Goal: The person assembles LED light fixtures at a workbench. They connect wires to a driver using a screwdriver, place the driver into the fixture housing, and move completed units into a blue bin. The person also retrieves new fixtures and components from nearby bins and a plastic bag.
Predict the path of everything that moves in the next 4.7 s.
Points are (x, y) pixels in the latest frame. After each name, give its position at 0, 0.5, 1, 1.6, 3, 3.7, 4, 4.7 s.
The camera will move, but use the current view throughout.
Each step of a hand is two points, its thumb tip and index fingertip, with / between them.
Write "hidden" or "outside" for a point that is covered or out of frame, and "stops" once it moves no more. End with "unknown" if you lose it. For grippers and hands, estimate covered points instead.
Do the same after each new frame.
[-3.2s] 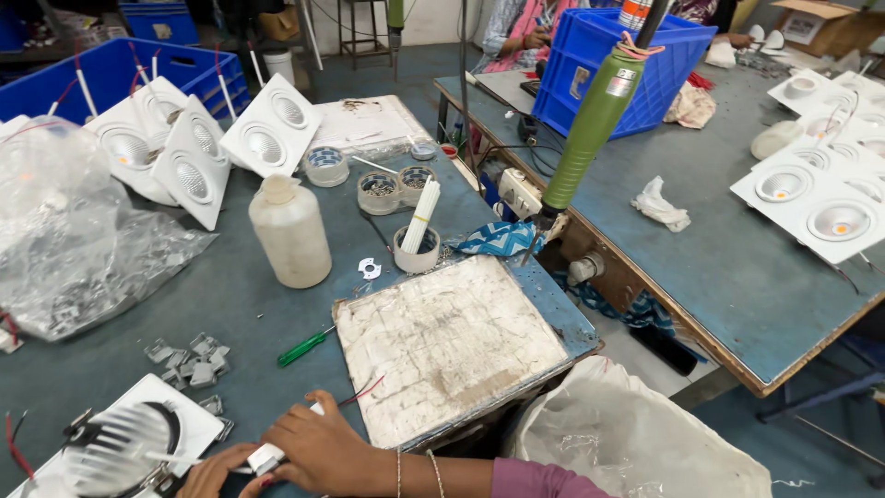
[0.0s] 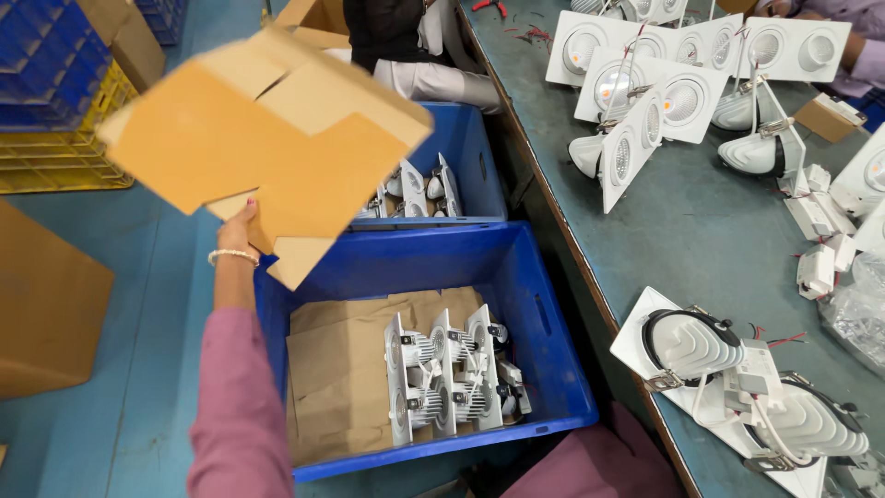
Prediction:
flat cardboard sheet: (263, 138) (280, 202) (426, 260) stops
white twin LED fixture with drivers: (733, 394) (733, 394) (733, 394) (708, 382) (607, 341) (344, 362) (337, 382) (372, 382)
white LED driver: (756, 371) (756, 371) (756, 371) (756, 371) (629, 322) (379, 360) hidden hidden
left hand: (260, 193)/(261, 191) (297, 243)/(302, 245) (511, 375)/(522, 372) (612, 335)/(613, 362) (554, 336)/(562, 328) (308, 373)/(317, 362) (317, 380)/(320, 376) (367, 384)/(363, 386)

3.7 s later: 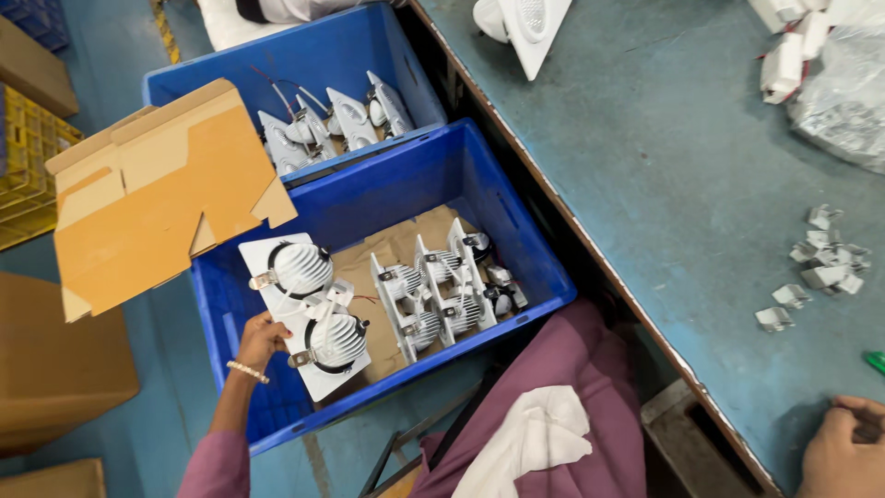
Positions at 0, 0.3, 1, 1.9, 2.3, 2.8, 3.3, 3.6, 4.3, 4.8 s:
white twin LED fixture with drivers: (311, 307) (316, 326) (355, 315) (359, 281) hidden hidden hidden hidden hidden hidden
white twin LED fixture: (528, 28) (528, 28) (528, 28) outside (557, 18) (602, 121) (611, 166) (602, 163) (614, 188) (682, 180)
white LED driver: hidden hidden hidden hidden hidden hidden hidden (784, 53) (835, 152) outside
white LED driver: hidden hidden hidden hidden hidden hidden hidden (806, 29) (810, 127) (859, 245)
left hand: (292, 326)/(298, 314) (306, 329)/(309, 324) (359, 319)/(358, 322) (542, 2)/outside (558, 43)/(541, 33) (565, 193)/(575, 183) (585, 250)/(591, 245) (577, 243)/(573, 240) (566, 275)/(566, 269) (609, 253)/(633, 247)
right hand: (839, 428)/(832, 415) (826, 417)/(818, 405) (832, 419)/(825, 412) (823, 396)/(825, 388) (817, 390)/(819, 383) (815, 392)/(816, 385) (811, 229)/(820, 218) (749, 90)/(784, 61) (845, 165)/(850, 153) outside

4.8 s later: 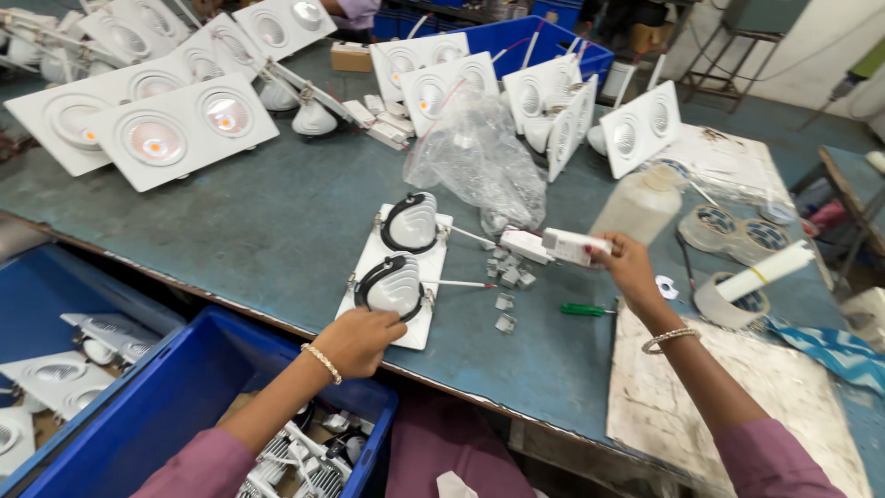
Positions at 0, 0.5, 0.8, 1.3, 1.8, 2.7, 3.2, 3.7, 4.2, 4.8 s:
white twin LED fixture: (398, 270) (414, 303) stops
white LED driver: (575, 248) (560, 366) (548, 378) (535, 352) (524, 329) (523, 371) (548, 363) (548, 363) (548, 363) (526, 365)
left hand: (388, 352)/(401, 336) outside outside outside (444, 344)/(453, 307) (460, 358)/(469, 348) (486, 368)/(490, 353) (478, 364)/(479, 361) (482, 372)/(483, 370) (484, 377)/(485, 376)
right hand: (590, 245)/(589, 238) (535, 362)/(518, 338) (503, 380)/(486, 367) (513, 322)/(504, 313) (512, 333)/(504, 308) (507, 380)/(498, 351) (504, 366)/(499, 359) (510, 369)/(500, 369) (502, 387)/(504, 379) (527, 380)/(524, 376)

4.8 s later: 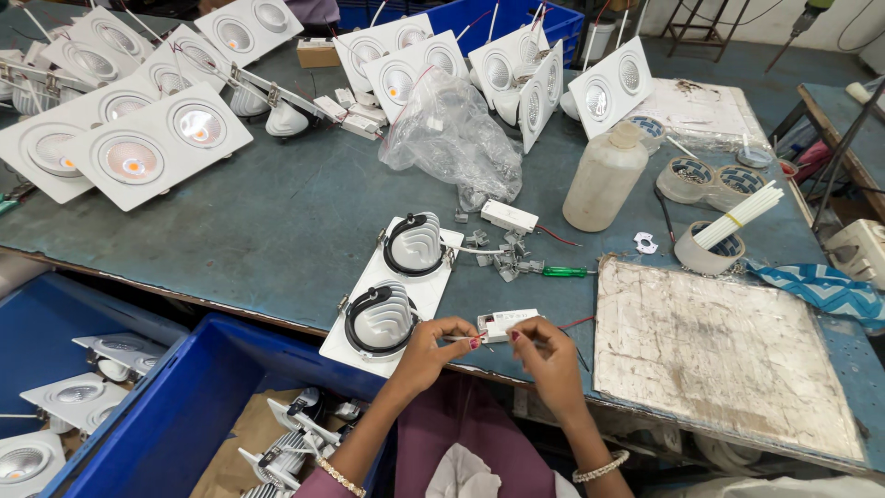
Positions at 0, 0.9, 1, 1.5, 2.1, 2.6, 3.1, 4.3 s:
green screwdriver: (567, 273) (567, 273) (567, 273) (567, 273) (598, 238) (533, 292) (533, 296) (526, 296)
left hand: (474, 343)/(475, 343) (475, 346)/(474, 343) (475, 340)/(474, 338) (478, 337)/(476, 334) (481, 331)/(479, 324) (483, 331)/(479, 324) stops
right hand: (513, 340)/(510, 337) (510, 334)/(505, 339) (518, 325)/(517, 319) (551, 302)/(552, 273) (598, 232)/(599, 228) (547, 252)/(553, 292) (544, 265)/(554, 303) (529, 270)/(545, 303)

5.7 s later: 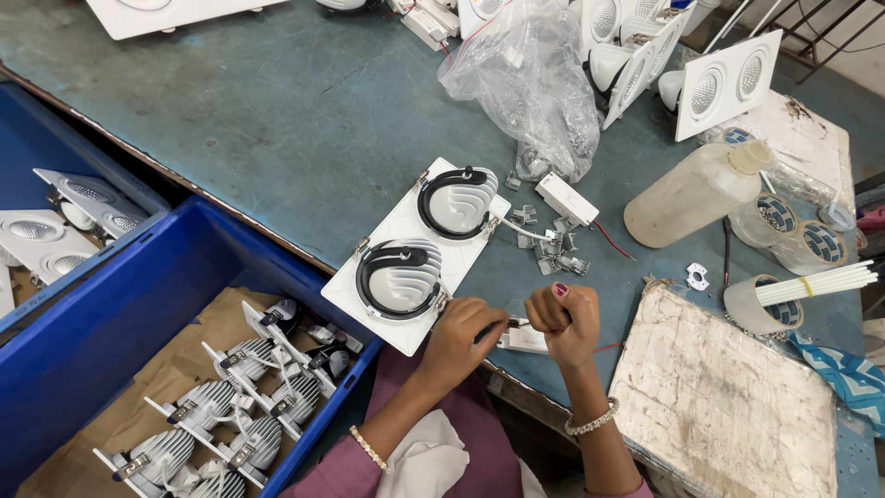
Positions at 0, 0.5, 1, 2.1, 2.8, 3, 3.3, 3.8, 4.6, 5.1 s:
green screwdriver: (557, 315) (555, 316) (554, 317) (571, 311) (635, 302) stops
small grey terminal cover: hidden hidden hidden hidden (575, 270) (584, 270) (559, 292) (519, 325) stops
right hand: (564, 288)/(570, 323) (561, 289)/(568, 325) (559, 291)/(566, 326) (588, 280)/(587, 315) (567, 276)/(577, 263) (577, 271)/(585, 263) (558, 300)/(562, 281) (517, 341)/(514, 314) (517, 336)/(519, 316) (510, 335)/(515, 316)

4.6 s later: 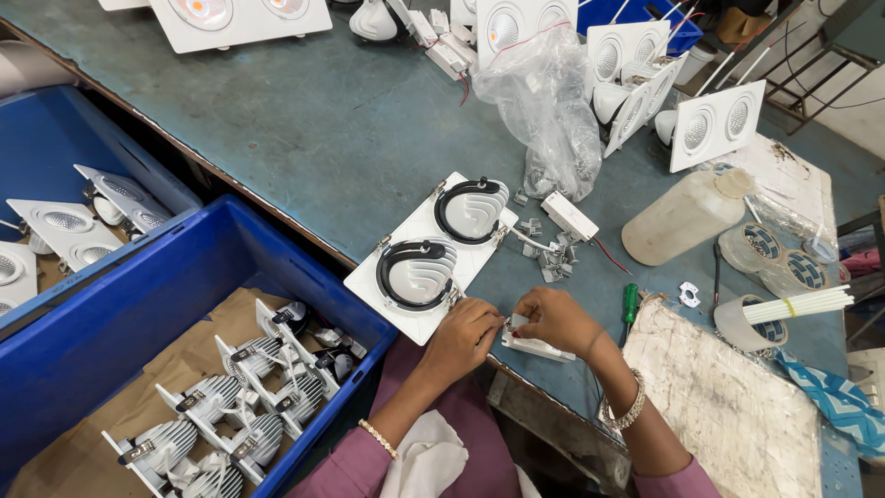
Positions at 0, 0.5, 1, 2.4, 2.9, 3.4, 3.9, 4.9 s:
white twin LED fixture: (436, 250) (436, 250) (436, 250) (436, 250) (436, 250) (436, 250) (430, 249) (434, 228)
white LED driver: (535, 343) (529, 339) (517, 336) (516, 332) (528, 318) (455, 218) (450, 235) (444, 214)
small grey terminal cover: (519, 322) (518, 324) (512, 327) (508, 328) (507, 316) (463, 244) hidden hidden
left hand: (497, 327)/(497, 323) (495, 327)/(498, 323) (500, 324)/(501, 313) (501, 337)/(501, 323) (502, 321)/(498, 312) (483, 297)/(454, 252) (458, 293)/(454, 247) (509, 258)/(521, 253)
right hand: (518, 336)/(520, 318) (512, 332)/(517, 315) (511, 331)/(514, 316) (517, 346)/(514, 321) (521, 334)/(542, 309) (473, 249)/(462, 234) (481, 231)/(485, 226) (528, 254)/(525, 256)

